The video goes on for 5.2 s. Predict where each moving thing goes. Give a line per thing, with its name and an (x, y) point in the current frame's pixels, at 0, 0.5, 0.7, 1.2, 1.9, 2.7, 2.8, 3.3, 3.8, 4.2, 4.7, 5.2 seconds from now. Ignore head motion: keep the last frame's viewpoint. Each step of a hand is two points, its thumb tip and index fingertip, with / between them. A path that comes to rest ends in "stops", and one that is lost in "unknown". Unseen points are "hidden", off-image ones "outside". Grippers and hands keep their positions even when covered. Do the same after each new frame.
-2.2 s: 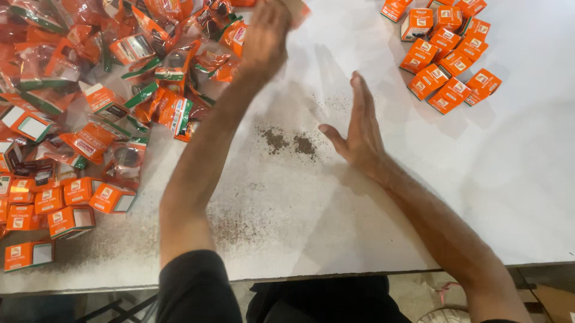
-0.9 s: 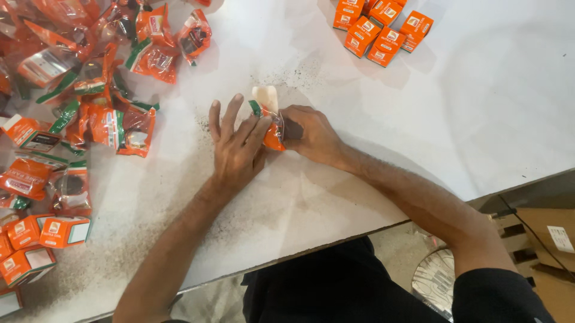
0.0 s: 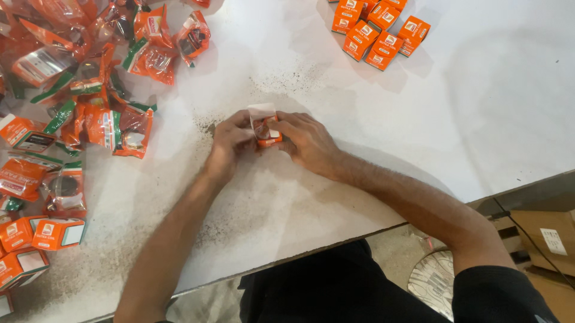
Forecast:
small orange carton: (266, 128) (270, 133) (271, 130) (308, 75) (336, 40) stops
small orange carton: (25, 135) (25, 135) (25, 135) (25, 135) (256, 130) (261, 125) (259, 125) (257, 131) (257, 134) (260, 136) (263, 141) (265, 136)
orange and green plastic packet: (134, 130) (134, 130) (134, 130) hidden hidden (264, 136) (262, 135) (259, 133) (257, 131) hidden hidden hidden
left hand: (255, 129)/(264, 121) (273, 147)/(268, 128) (275, 141)/(269, 127) (152, 126)/(136, 98) (177, 125)/(167, 100) (264, 148)/(263, 128) (264, 148)/(261, 130) (255, 132)/(250, 119) (251, 130)/(257, 120) (252, 128)/(254, 129) (266, 148)/(262, 140) (262, 151)/(260, 141)
right hand: (276, 146)/(270, 123) (277, 143)/(283, 115) (279, 142)/(280, 118) (290, 116)/(291, 86) (264, 156)/(260, 123) (277, 150)/(267, 126) (278, 153)/(267, 125) (274, 156)/(268, 124) (275, 153)/(261, 124) (276, 154)/(262, 131) (274, 154)/(274, 128) (283, 143)/(277, 134)

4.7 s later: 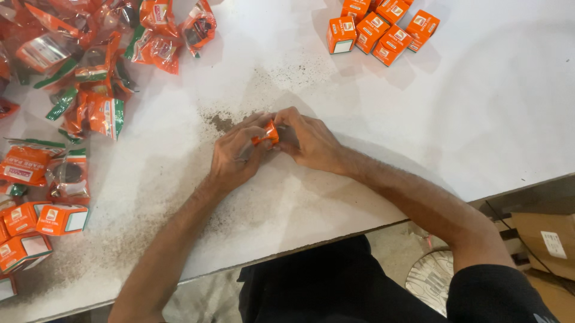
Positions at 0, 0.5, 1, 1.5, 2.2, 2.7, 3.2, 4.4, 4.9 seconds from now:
small orange carton: (267, 134) (270, 129) (319, 32) stops
small orange carton: hidden hidden outside outside (279, 103) (270, 120) (271, 121) (265, 123) (270, 125)
orange and green plastic packet: (198, 27) (198, 27) (198, 27) (198, 27) (198, 27) (204, 60) (255, 130) hidden hidden
left hand: (270, 141)/(266, 132) (265, 144)/(264, 133) outside outside (270, 129)/(272, 83) (217, 90)/(216, 55) (254, 134)/(249, 127) (258, 119)/(259, 117) (271, 133)/(268, 123)
right hand: (277, 147)/(278, 121) (287, 137)/(281, 127) (282, 134)/(284, 90) (283, 133)/(286, 95) (277, 129)/(271, 95) (276, 138)/(271, 101) (276, 140)/(271, 108) (281, 142)/(268, 120) (279, 137)/(279, 113)

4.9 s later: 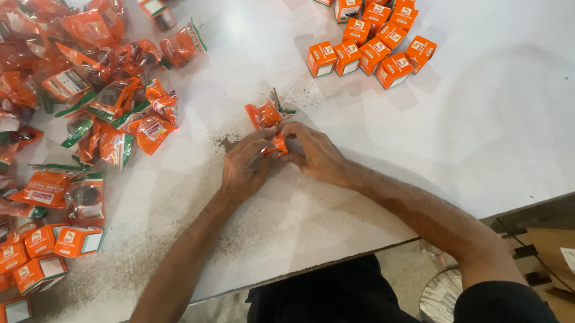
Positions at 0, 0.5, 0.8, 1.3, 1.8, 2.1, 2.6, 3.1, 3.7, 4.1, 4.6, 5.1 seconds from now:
small orange carton: (276, 145) (299, 118) (362, 77) stops
small orange carton: hidden hidden hidden (202, 84) (300, 123) (281, 143) (277, 140) (274, 142) (277, 146) (278, 146) (281, 143) (303, 104)
orange and green plastic packet: (268, 112) (268, 112) (268, 112) (268, 112) (264, 104) (242, 140) (275, 145) (276, 147) hidden hidden hidden hidden
left hand: (277, 153)/(273, 143) (248, 156)/(247, 140) (80, 82)/(24, 63) (219, 108)/(201, 96) (269, 113)/(263, 101) (253, 146)/(245, 144) (277, 159)/(281, 143) (272, 136)/(268, 140) (272, 145)/(273, 133) (279, 157)/(276, 143) (285, 158)/(276, 149) (241, 143)/(233, 123)
right hand: (284, 157)/(285, 134) (308, 137)/(301, 119) (285, 152)/(279, 124) (298, 140)/(292, 110) (296, 144)/(300, 110) (288, 162)/(287, 128) (288, 166)/(281, 133) (288, 163)/(286, 129) (292, 161)/(281, 141) (287, 159)/(283, 137) (287, 157)/(283, 143) (303, 136)/(298, 116)

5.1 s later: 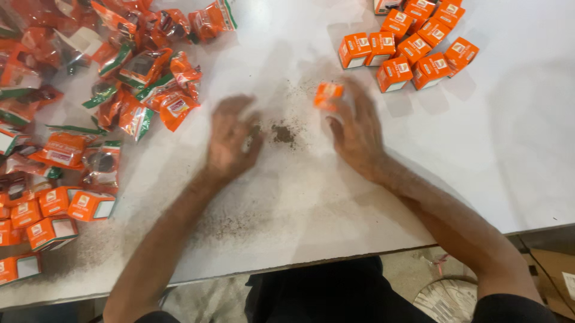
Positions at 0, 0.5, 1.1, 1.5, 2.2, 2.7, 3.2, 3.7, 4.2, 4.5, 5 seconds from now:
small orange carton: (329, 96) (376, 70) stops
small orange carton: (92, 45) (123, 26) (293, 134) (302, 144) (294, 140) (292, 138) (293, 144) (302, 144) (342, 78) (345, 60) (345, 60)
small orange carton: hidden hidden hidden hidden (92, 51) (92, 51) (92, 51) (92, 51) (92, 51) (86, 25) (305, 122)
orange and green plastic packet: (175, 107) (175, 107) (191, 110) (295, 149) (291, 140) (292, 142) hidden hidden hidden hidden hidden
left hand: (261, 128)/(256, 107) (149, 56)/(152, 45) (199, 122)/(189, 96) (300, 158)/(287, 152) (288, 134)/(282, 119) (280, 140)/(291, 130) (298, 160)/(293, 139) (292, 155)/(294, 149) (197, 111)/(187, 90) (85, 43)/(60, 18) (251, 107)/(238, 83)
right hand: (324, 129)/(322, 107) (305, 141)/(313, 97) (294, 156)/(296, 112) (306, 159)/(300, 134) (304, 162)/(303, 123) (304, 161)/(295, 134) (302, 158)/(307, 131) (303, 156)/(306, 135) (319, 125)/(324, 94) (303, 141)/(302, 109) (299, 150)/(316, 101)

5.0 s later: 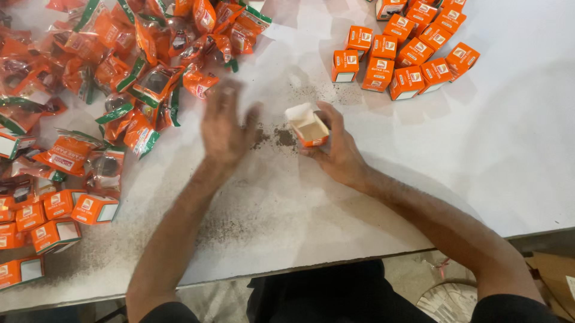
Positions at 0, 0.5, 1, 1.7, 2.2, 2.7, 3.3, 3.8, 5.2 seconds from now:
small orange carton: (308, 126) (302, 142) (298, 133) (300, 128) (299, 131) (293, 137) (298, 151) (299, 149) (393, 56)
small orange carton: hidden hidden hidden hidden hidden hidden (309, 43) (309, 43) (338, 104)
orange and green plastic packet: (199, 83) (268, 133) (298, 143) (301, 140) (302, 145) (290, 140) hidden hidden hidden
left hand: (253, 110)/(240, 87) (268, 143)/(259, 129) (298, 158)/(293, 140) (296, 139)/(293, 127) (298, 132)/(292, 125) (292, 137)/(290, 137) (297, 164)/(301, 145) (293, 165)/(296, 157) (320, 116)/(317, 97)
right hand: (301, 153)/(318, 105) (305, 160)/(306, 127) (303, 159)/(304, 127) (302, 152)/(304, 119) (304, 155)/(306, 119) (312, 158)/(300, 131) (307, 159)/(309, 139) (303, 165)/(301, 134) (333, 126)/(344, 94)

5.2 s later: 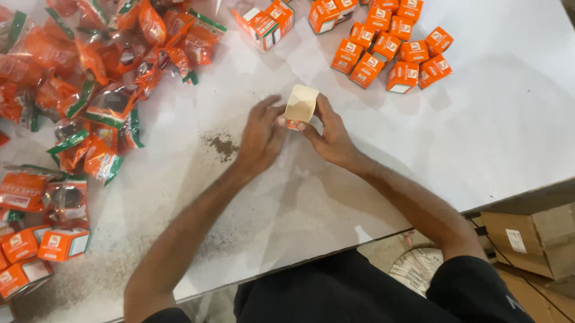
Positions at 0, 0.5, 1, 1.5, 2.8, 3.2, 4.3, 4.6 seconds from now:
small orange carton: (299, 109) (276, 132) (272, 132) (267, 132) (275, 138) (277, 125) (326, 69) (326, 69)
small orange carton: (261, 30) (261, 30) (261, 30) (261, 30) (261, 30) (261, 30) (297, 122) (278, 146)
orange and green plastic packet: (203, 39) (232, 67) (274, 139) (269, 134) hidden hidden hidden hidden
left hand: (283, 118)/(279, 100) (235, 71)/(229, 59) (278, 148)/(271, 131) (268, 131)/(253, 117) (272, 144)/(270, 139) (277, 148)/(272, 136) (279, 154)/(281, 112) (259, 143)/(274, 119)
right hand: (297, 127)/(305, 94) (285, 148)/(283, 118) (283, 155)/(280, 125) (282, 155)/(280, 120) (275, 149)/(278, 126) (288, 141)/(281, 127) (314, 94)/(298, 90) (286, 150)/(278, 119)

